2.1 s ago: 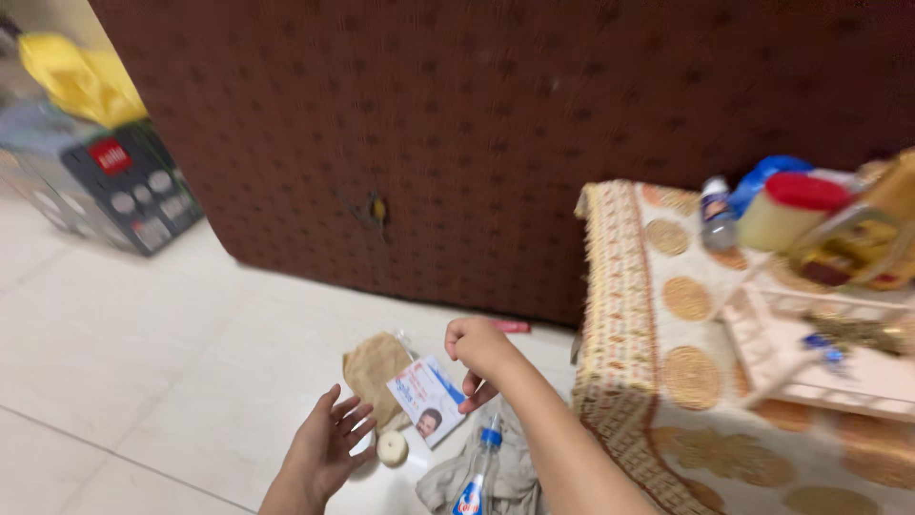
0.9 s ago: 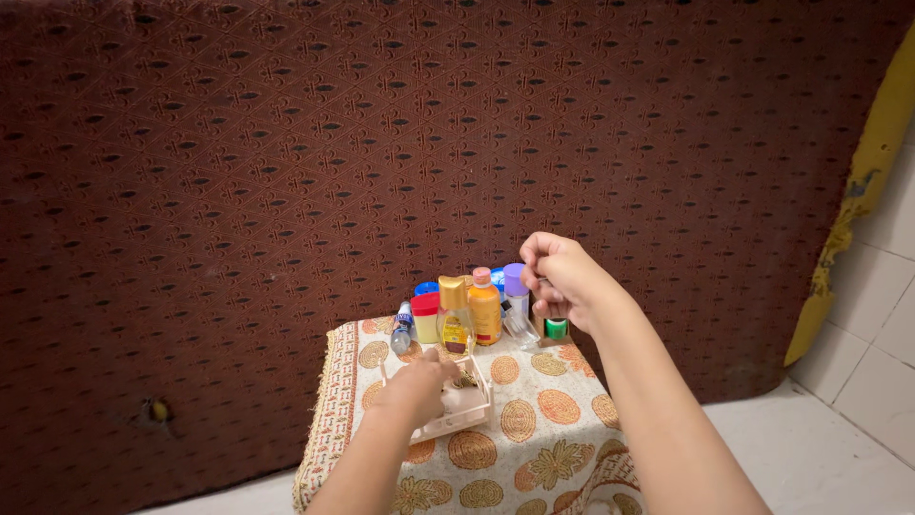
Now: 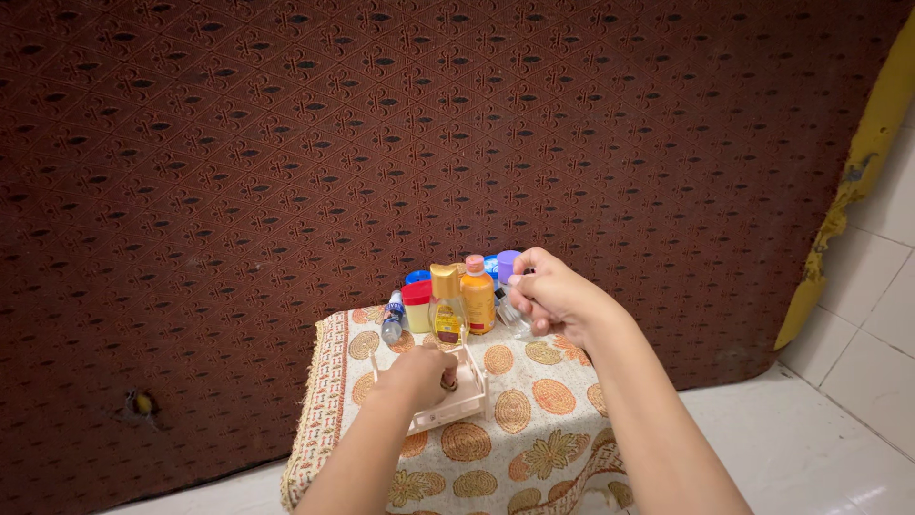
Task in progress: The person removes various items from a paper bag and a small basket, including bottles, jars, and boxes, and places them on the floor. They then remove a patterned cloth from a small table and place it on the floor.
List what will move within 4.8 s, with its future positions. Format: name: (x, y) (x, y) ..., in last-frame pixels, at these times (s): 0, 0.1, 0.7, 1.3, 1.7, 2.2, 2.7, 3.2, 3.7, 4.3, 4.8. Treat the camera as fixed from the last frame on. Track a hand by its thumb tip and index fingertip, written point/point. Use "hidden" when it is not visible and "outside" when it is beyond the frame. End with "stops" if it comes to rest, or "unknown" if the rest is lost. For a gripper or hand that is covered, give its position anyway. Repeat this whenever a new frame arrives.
pale pink miniature crib tray with trinkets: (449, 391) (451, 388) (435, 392) (399, 387) (123, 471) outside outside outside stops
small spray bottle with purple label: (393, 318) (393, 318) (393, 318) (393, 318) (393, 318) (393, 318) (393, 318) (393, 318) (393, 318) (387, 314) (373, 334)
left hand: (440, 391)/(448, 381) (438, 383)/(445, 380) (405, 366)/(416, 349) (345, 374)/(353, 371) (50, 503)/(66, 503) outside outside outside (35, 404)/(103, 409) (386, 347)/(386, 318) (364, 351)/(350, 317)
right hand: (512, 282)/(516, 277) (516, 280)/(520, 275) (496, 287)/(495, 284) (419, 295)/(414, 286) (91, 421)/(80, 389) outside outside outside (375, 271)/(354, 247) (481, 274)/(470, 241) (464, 283)/(452, 263)

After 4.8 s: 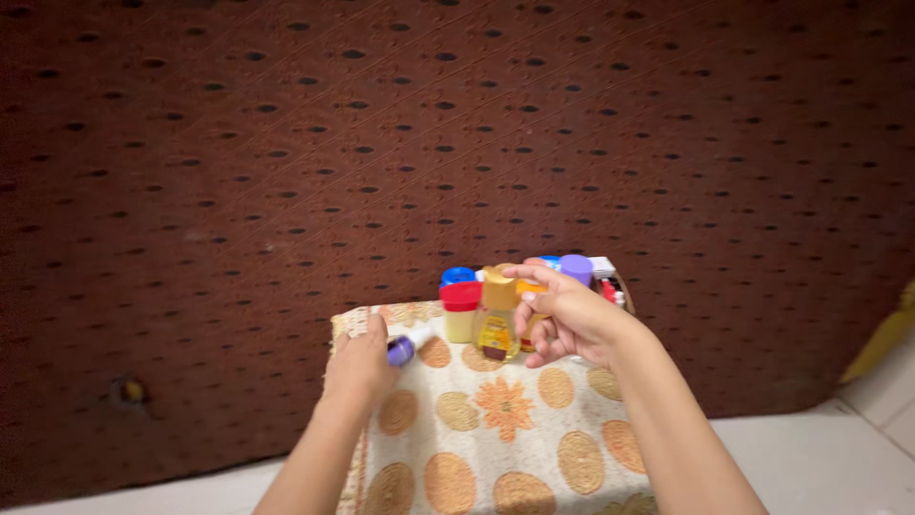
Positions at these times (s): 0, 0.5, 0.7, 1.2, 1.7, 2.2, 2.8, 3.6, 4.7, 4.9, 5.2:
small spray bottle with purple label: (402, 349) (73, 506) outside outside outside outside stops
yellow oil bottle with gold cap: (496, 318) (496, 318) (496, 318) (496, 318) (496, 318) (496, 318) (496, 318) (485, 334) outside outside outside
left hand: (389, 367)/(376, 324) (93, 488)/(115, 500) outside outside outside outside outside (479, 332)/(493, 265) outside outside outside
right hand: (528, 305)/(509, 277) (233, 361)/(212, 312) (15, 450)/(10, 379) outside outside outside (211, 431)/(201, 425) (607, 226)/(596, 208) outside outside outside

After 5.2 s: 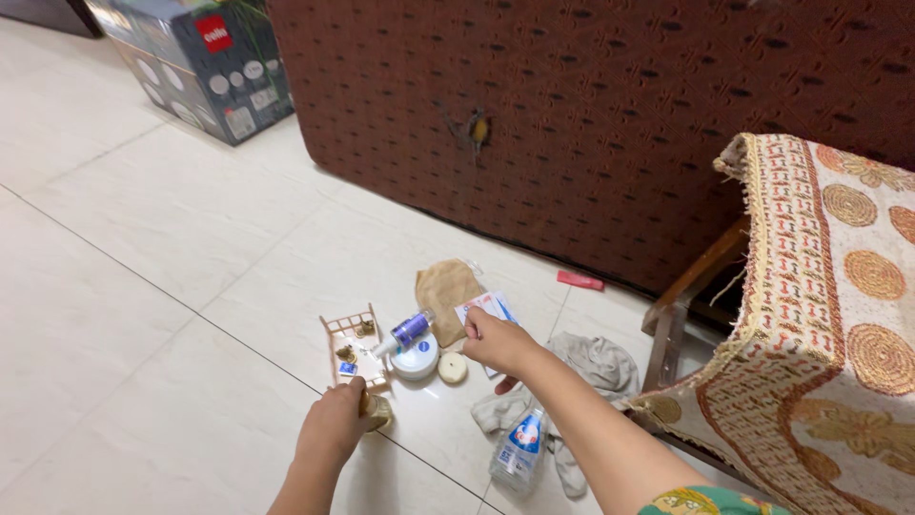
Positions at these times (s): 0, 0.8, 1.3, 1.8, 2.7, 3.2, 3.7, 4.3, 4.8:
orange bottle with pink cap: outside outside outside outside (358, 328) (414, 369) (408, 376) stops
left hand: (371, 419)/(358, 402) (429, 217)/(425, 206) outside outside (346, 304)/(340, 284) (404, 350)/(405, 341) (403, 347)/(397, 321) (784, 183)/(766, 118) outside
right hand: (466, 351)/(474, 340) (757, 138)/(714, 104) unknown

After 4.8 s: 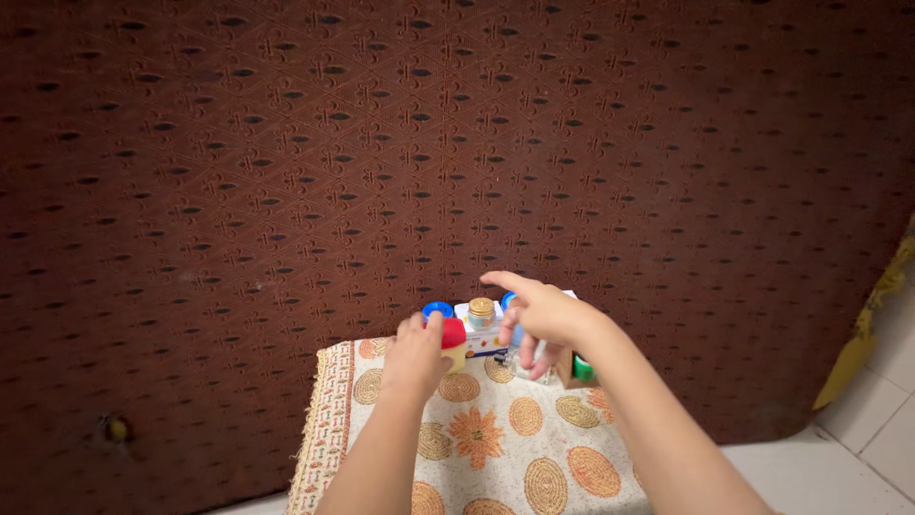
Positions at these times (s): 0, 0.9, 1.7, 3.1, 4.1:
pale yellow jar with red lid: (450, 343) outside outside hidden hidden
dark blue round jar: (437, 312) (437, 312) hidden (446, 324) outside
left hand: (450, 364)/(436, 325) outside outside (448, 336)/(452, 292) outside
right hand: (521, 322)/(488, 276) outside outside (586, 273)/(563, 235) outside

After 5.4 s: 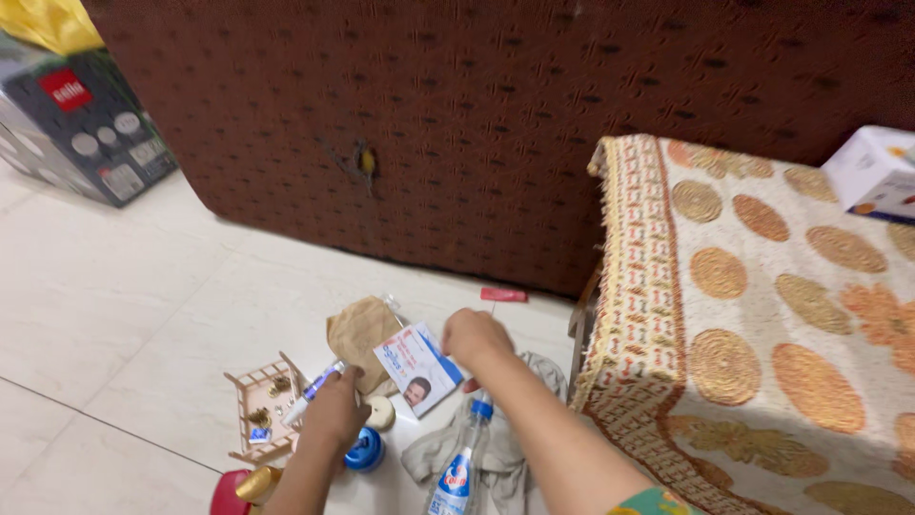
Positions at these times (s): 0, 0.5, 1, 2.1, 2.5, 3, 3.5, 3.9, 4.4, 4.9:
white spray can with purple cap: outside outside outside (337, 226) (236, 404) (260, 433) (287, 445) (252, 444) stops
left hand: (364, 407)/(359, 373) (660, 125)/(617, 143) outside (334, 228)/(321, 171) (232, 412)/(228, 374) (257, 438)/(247, 406) (295, 446)/(278, 422) (272, 336)/(266, 329) (865, 175)/(836, 136) (903, 262)/outside
right hand: (449, 350)/(442, 353) outside outside outside (360, 341)/(325, 281) (389, 381)/(364, 366) (412, 405)/(377, 393) (423, 332)/(385, 296) outside outside

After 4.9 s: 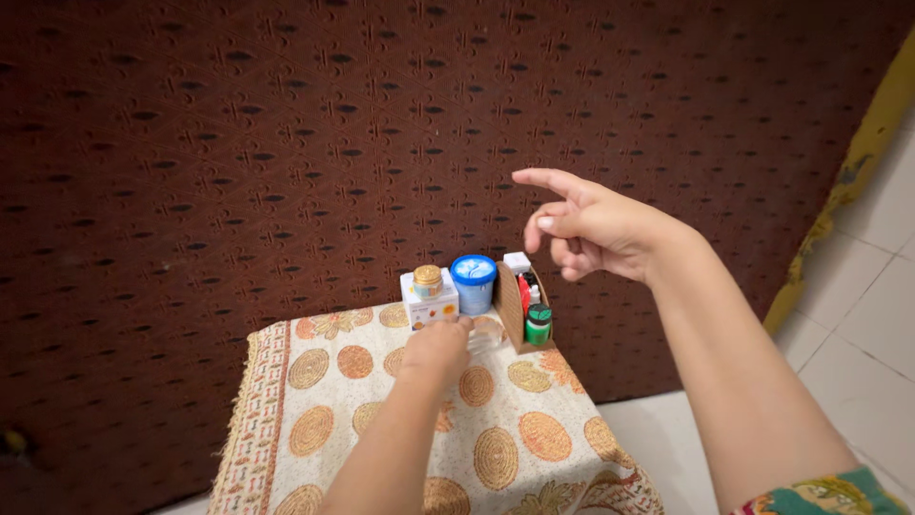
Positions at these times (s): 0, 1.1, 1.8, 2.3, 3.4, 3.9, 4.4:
clear glass bottle with black top: (482, 336) outside outside outside hidden hidden hidden
left hand: (459, 354)/(463, 329) outside outside outside (115, 393)/(102, 389) (421, 304)/(412, 242) (419, 323)/(410, 279)
right hand: (545, 226)/(522, 180) outside outside outside (271, 299)/(224, 252) (534, 221)/(488, 175) (478, 259)/(462, 220)

